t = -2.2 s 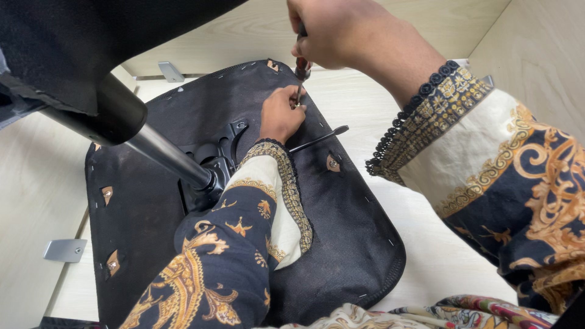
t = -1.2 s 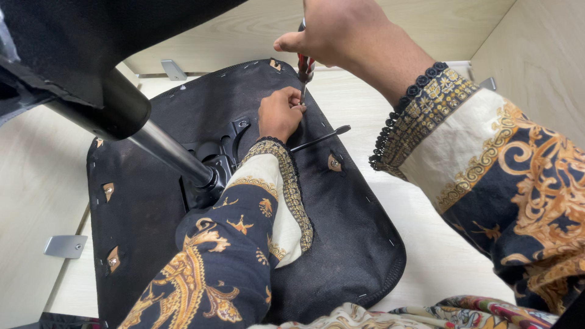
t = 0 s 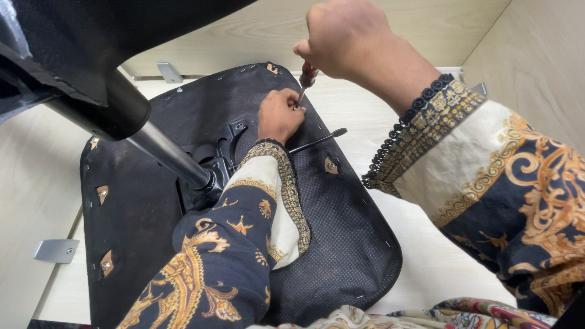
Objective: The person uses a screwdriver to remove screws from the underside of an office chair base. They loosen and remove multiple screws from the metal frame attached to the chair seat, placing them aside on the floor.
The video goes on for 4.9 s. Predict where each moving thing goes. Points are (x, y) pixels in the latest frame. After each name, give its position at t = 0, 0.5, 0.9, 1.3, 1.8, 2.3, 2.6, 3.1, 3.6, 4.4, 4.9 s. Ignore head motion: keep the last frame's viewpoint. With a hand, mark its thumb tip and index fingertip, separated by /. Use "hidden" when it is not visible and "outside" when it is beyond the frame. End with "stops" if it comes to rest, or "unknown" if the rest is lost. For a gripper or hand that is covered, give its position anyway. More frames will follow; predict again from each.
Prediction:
red and black screwdriver: (308, 76) (301, 76) (309, 76) (307, 72) (301, 71) (301, 70) (296, 72) (299, 76) (303, 69) (298, 71) (298, 71)
right hand: (298, 53)/(325, 49) (301, 62)/(306, 41) (292, 63)/(320, 39) (295, 41)/(326, 35) (307, 58)/(302, 41) (303, 53)/(294, 31) (274, 39)/(303, 27) (292, 54)/(292, 50) (306, 55)/(298, 34) (281, 52)/(309, 39) (309, 57)/(296, 37)

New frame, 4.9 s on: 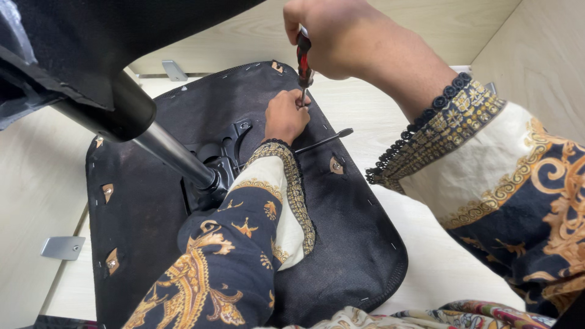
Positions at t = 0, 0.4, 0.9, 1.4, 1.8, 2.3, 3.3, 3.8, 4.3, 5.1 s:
red and black screwdriver: (304, 69) (318, 67) (305, 80) (310, 77) (319, 68) (318, 71) (312, 73) (314, 68) (311, 79) (311, 69)
right hand: (316, 56)/(303, 35) (310, 44)/(339, 35) (288, 39)/(314, 40) (311, 63)/(321, 45) (328, 68)/(325, 38) (305, 44)/(348, 58) (309, 65)/(306, 27) (300, 40)/(337, 32) (315, 66)/(316, 50) (317, 61)/(311, 39)

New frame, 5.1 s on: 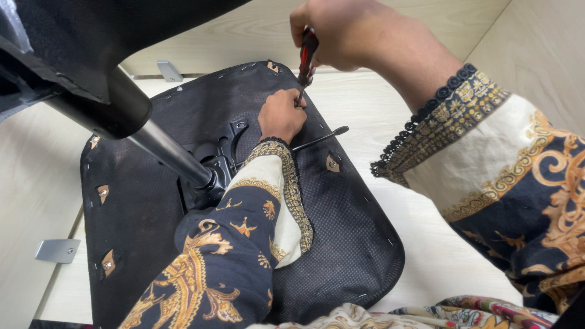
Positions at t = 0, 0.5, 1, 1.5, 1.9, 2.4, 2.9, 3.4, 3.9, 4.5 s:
right hand: (312, 61)/(306, 39) (299, 38)/(337, 43) (305, 63)/(323, 52) (315, 64)/(312, 43) (306, 30)/(335, 31) (305, 49)/(310, 33) (300, 45)/(341, 47) (294, 45)/(306, 35) (316, 41)/(311, 15) (301, 30)/(338, 29)

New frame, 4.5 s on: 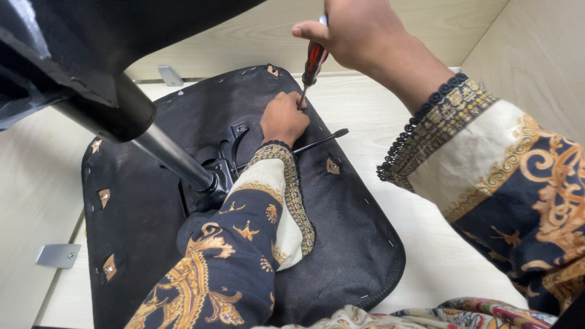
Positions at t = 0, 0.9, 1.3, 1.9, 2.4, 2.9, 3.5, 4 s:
red and black screwdriver: (313, 67) (310, 66) (301, 74) (314, 69) (324, 69) (329, 79) (313, 68) (310, 67)
right hand: (301, 34)/(338, 33) (308, 59)/(309, 22) (300, 69)/(308, 48) (319, 63)/(322, 44) (322, 71)/(333, 24) (324, 60)/(361, 70) (321, 54)/(318, 35) (315, 61)/(314, 28)

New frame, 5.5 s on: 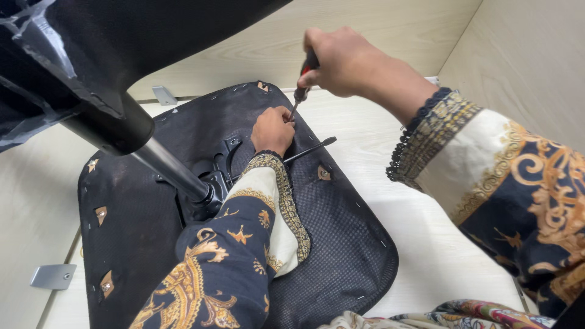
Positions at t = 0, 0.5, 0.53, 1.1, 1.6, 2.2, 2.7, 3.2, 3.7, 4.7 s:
red and black screwdriver: (304, 84) (303, 88) (305, 86) (302, 83) (304, 89) (307, 87) (306, 86) (304, 84) (297, 91) (284, 103)
right hand: (299, 82)/(313, 50) (297, 63)/(321, 69) (298, 64)/(325, 69) (290, 66)/(318, 53) (310, 83)/(304, 63) (288, 61)/(314, 51) (296, 56)/(331, 63) (323, 65)/(311, 54) (296, 70)/(328, 71) (259, 82)/(290, 66)

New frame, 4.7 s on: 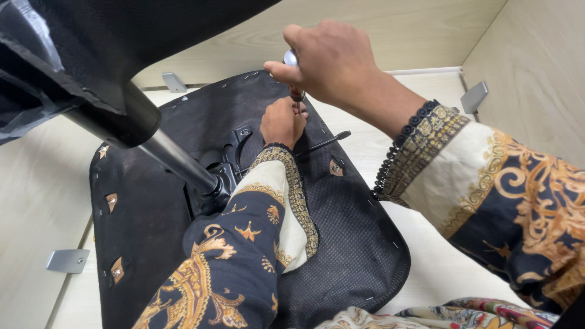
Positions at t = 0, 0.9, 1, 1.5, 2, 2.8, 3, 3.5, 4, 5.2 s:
red and black screwdriver: (297, 92) (319, 79) (320, 82) (315, 76) (313, 76) (314, 75) (314, 77) (324, 80) (318, 82) (325, 67)
right hand: (271, 70)/(304, 53) (311, 47)/(352, 52) (308, 69)/(330, 31) (308, 52)/(336, 45) (304, 49)/(341, 52) (304, 54)/(325, 40) (305, 43)/(332, 45) (342, 70)/(331, 57) (309, 68)/(332, 62) (319, 30)/(351, 28)

